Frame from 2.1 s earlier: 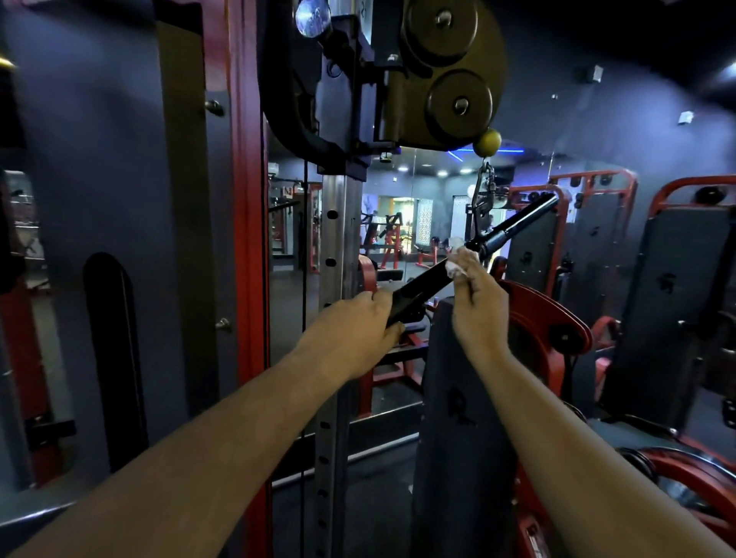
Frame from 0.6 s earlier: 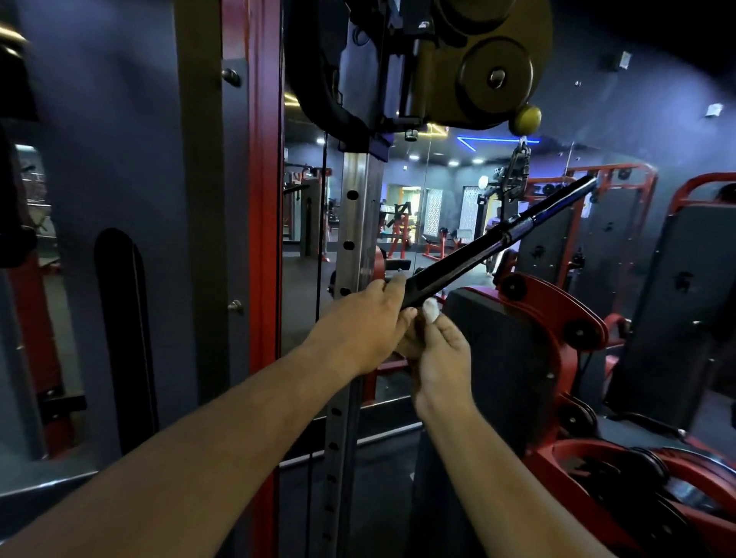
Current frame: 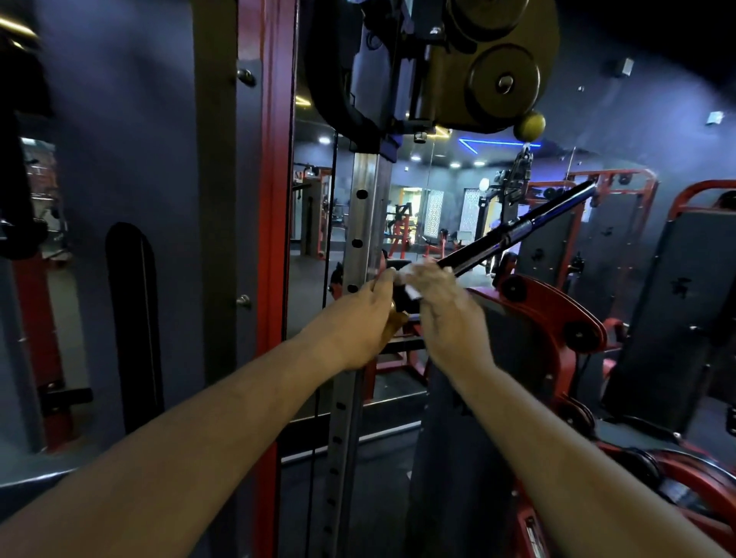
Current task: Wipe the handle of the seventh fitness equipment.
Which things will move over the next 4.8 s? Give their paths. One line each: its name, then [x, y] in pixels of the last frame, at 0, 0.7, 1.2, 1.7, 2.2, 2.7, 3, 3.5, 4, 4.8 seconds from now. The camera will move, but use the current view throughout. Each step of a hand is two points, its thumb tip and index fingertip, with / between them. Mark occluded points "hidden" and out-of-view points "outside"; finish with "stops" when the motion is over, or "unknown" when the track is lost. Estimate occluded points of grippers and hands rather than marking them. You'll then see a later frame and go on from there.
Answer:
crumpled white wipe: [409, 282] [407, 292] [446, 269] [448, 295] [471, 207] outside outside outside [354, 61] [361, 96]
black straight cable bar: [503, 237] [511, 234] [510, 234] [517, 227] [528, 205] [459, 205] stops
left hand: [398, 318]/[394, 259] [397, 311]/[394, 277] [408, 310]/[402, 276] [413, 303]/[404, 268] [406, 248]/[404, 198] outside outside outside outside [343, 19]/outside
right hand: [428, 295]/[409, 274] [424, 318]/[413, 288] [448, 299]/[446, 265] [441, 299]/[431, 288] [477, 223]/[482, 190] outside [348, 17]/outside outside [370, 84]/[354, 45] [370, 117]/[354, 92]

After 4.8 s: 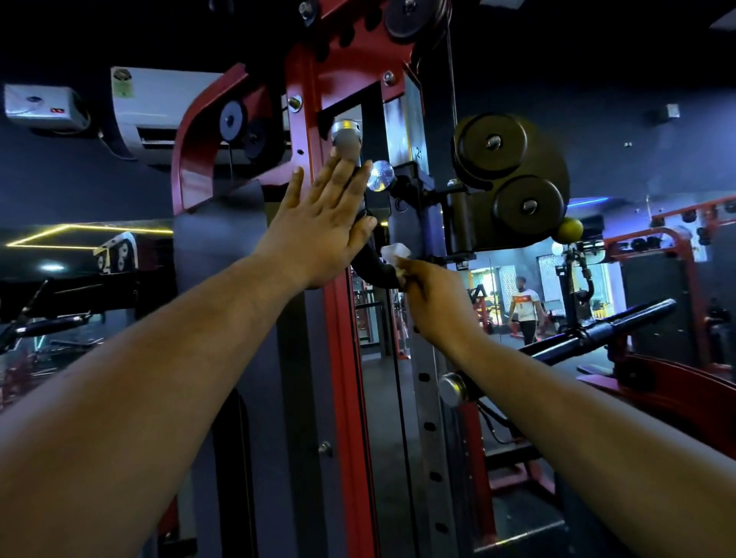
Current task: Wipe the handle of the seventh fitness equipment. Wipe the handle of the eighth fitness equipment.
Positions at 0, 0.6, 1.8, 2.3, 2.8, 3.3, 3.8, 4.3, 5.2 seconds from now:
crumpled white wipe: [397, 257] [334, 142] [386, 268] [387, 195] [346, 222] [407, 272] [384, 435] outside hidden
left hand: [369, 216]/[362, 158] [315, 163]/[317, 105] [369, 226]/[359, 163] [351, 206]/[348, 150] [333, 218]/[335, 168] [354, 296]/[353, 233] [368, 486]/[364, 405] outside unknown
right hand: [408, 272]/[391, 254] [360, 172]/[333, 144] [399, 267]/[385, 240] [403, 199]/[392, 168] [362, 271]/[340, 265] [418, 280]/[404, 278] [403, 469]/[384, 457] outside unknown

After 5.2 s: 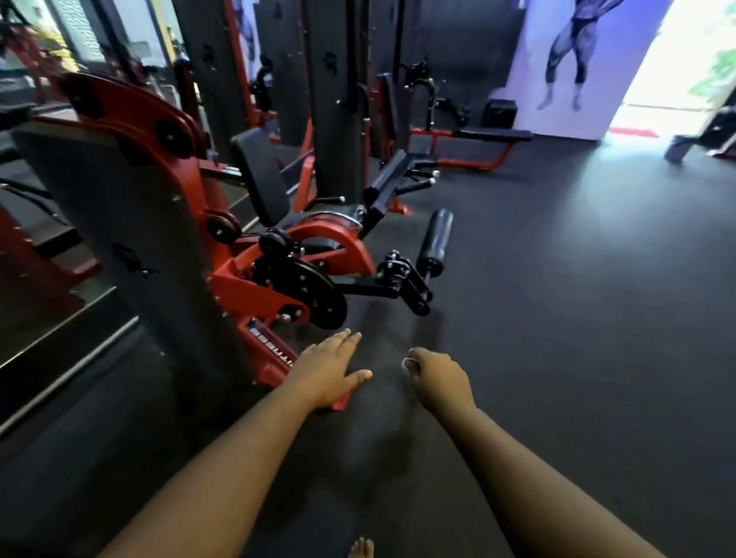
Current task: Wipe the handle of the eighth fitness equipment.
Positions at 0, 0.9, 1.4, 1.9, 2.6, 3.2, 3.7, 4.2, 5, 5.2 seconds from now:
crumpled white wipe: [408, 365] [489, 259] [473, 220] [447, 173] [415, 165] [414, 166] [413, 165] [417, 160] [417, 166] [426, 165]
left hand: [370, 369]/[356, 327] [456, 266]/[444, 250] [450, 227]/[436, 217] [424, 187]/[413, 187] [405, 179]/[389, 171] stops
right hand: [408, 361]/[410, 369] [493, 256]/[491, 259] [477, 214]/[472, 215] [452, 172]/[449, 173] [421, 168]/[416, 170] [422, 169]/[417, 169] [419, 166]/[414, 170] [425, 162]/[418, 162] [418, 166]/[416, 168] [430, 167]/[427, 168]

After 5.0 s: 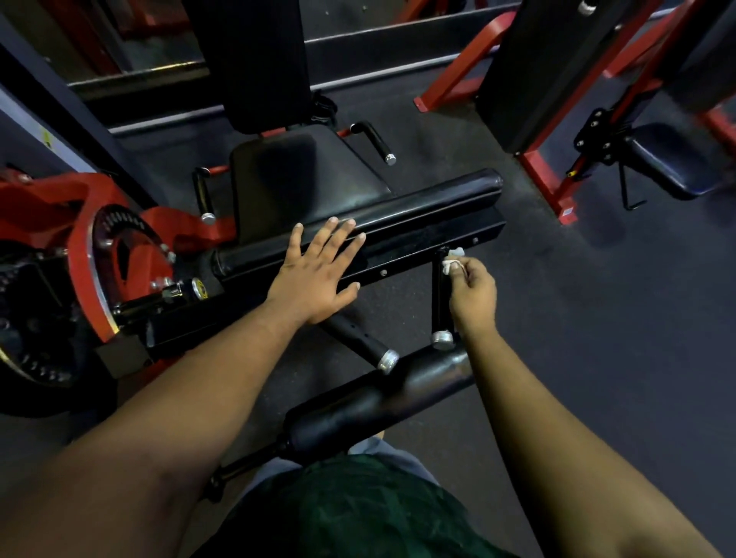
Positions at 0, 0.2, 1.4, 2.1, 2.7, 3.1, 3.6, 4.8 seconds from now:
crumpled white wipe: [453, 262] [460, 288] [440, 270] [458, 282] [458, 286] [464, 307] [444, 332] [317, 287]
left hand: [358, 281]/[357, 231] [358, 280]/[358, 231] [358, 280]/[357, 231] [357, 279]/[356, 230] [357, 280]/[356, 231] [357, 280]/[356, 231] [303, 296]/[295, 248] [261, 305]/[241, 252]
right hand: [452, 266]/[445, 265] [461, 302]/[451, 298] [422, 305]/[417, 306] [452, 290]/[442, 281] [456, 288]/[446, 288] [476, 318]/[467, 303] [460, 353]/[442, 330] [327, 332]/[298, 308]

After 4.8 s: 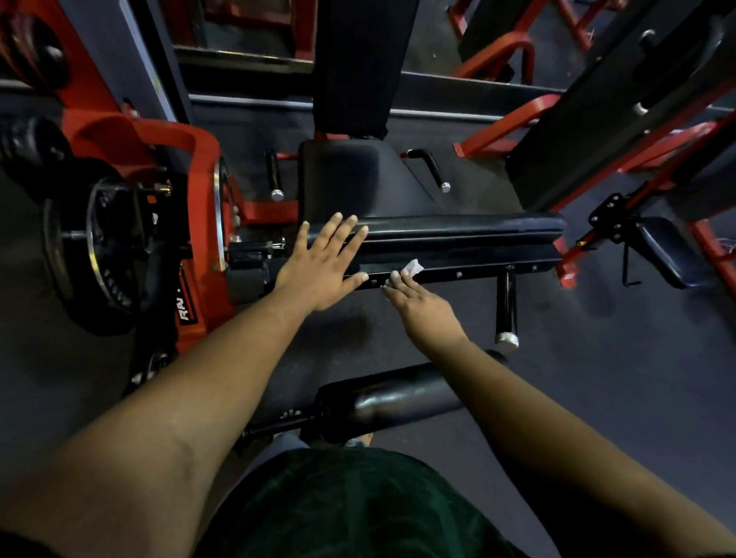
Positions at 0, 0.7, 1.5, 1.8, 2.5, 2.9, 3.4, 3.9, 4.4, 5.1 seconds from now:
crumpled white wipe: [411, 270] [399, 283] [411, 290] [453, 324] [451, 332] [399, 289] [394, 283] [456, 333] [450, 319] [429, 303]
right hand: [408, 311]/[388, 285] [407, 307]/[396, 276] [400, 291]/[409, 294] [457, 327]/[461, 340] [490, 368]/[454, 329] [430, 318]/[400, 284] [417, 299]/[396, 274] [483, 357]/[461, 329] [453, 322]/[444, 325] [453, 347]/[421, 325]

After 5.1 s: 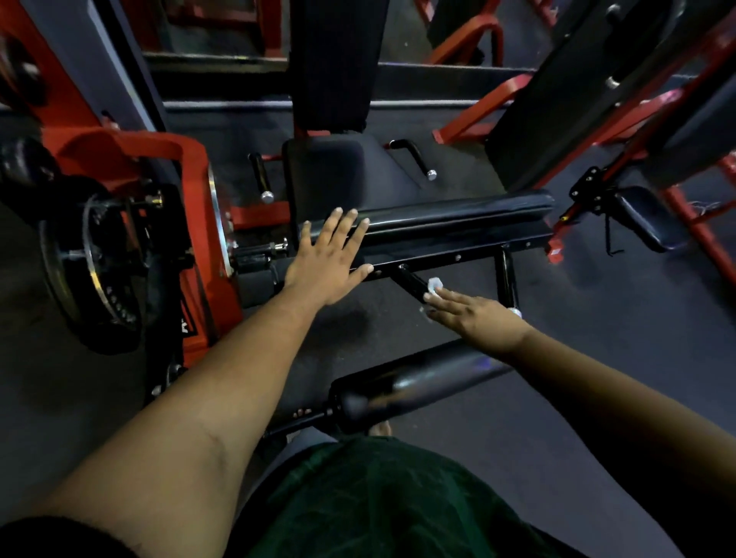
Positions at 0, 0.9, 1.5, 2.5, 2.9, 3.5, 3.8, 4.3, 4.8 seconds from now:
crumpled white wipe: [434, 288] [618, 336] [649, 286] [569, 174] [506, 144] [416, 126] [395, 137] [415, 144] [403, 140]
left hand: [369, 264]/[359, 218] [586, 317]/[571, 280] [619, 284]/[601, 261] [551, 174]/[524, 164] [483, 146]/[461, 140] [402, 156]/[385, 152] stops
right hand: [460, 327]/[428, 309] [627, 340]/[619, 332] [654, 286]/[647, 284] [574, 172]/[566, 172] [509, 143]/[504, 141] [421, 125]/[415, 125] [401, 140]/[398, 144] [426, 145]/[415, 144] [414, 142]/[405, 143]

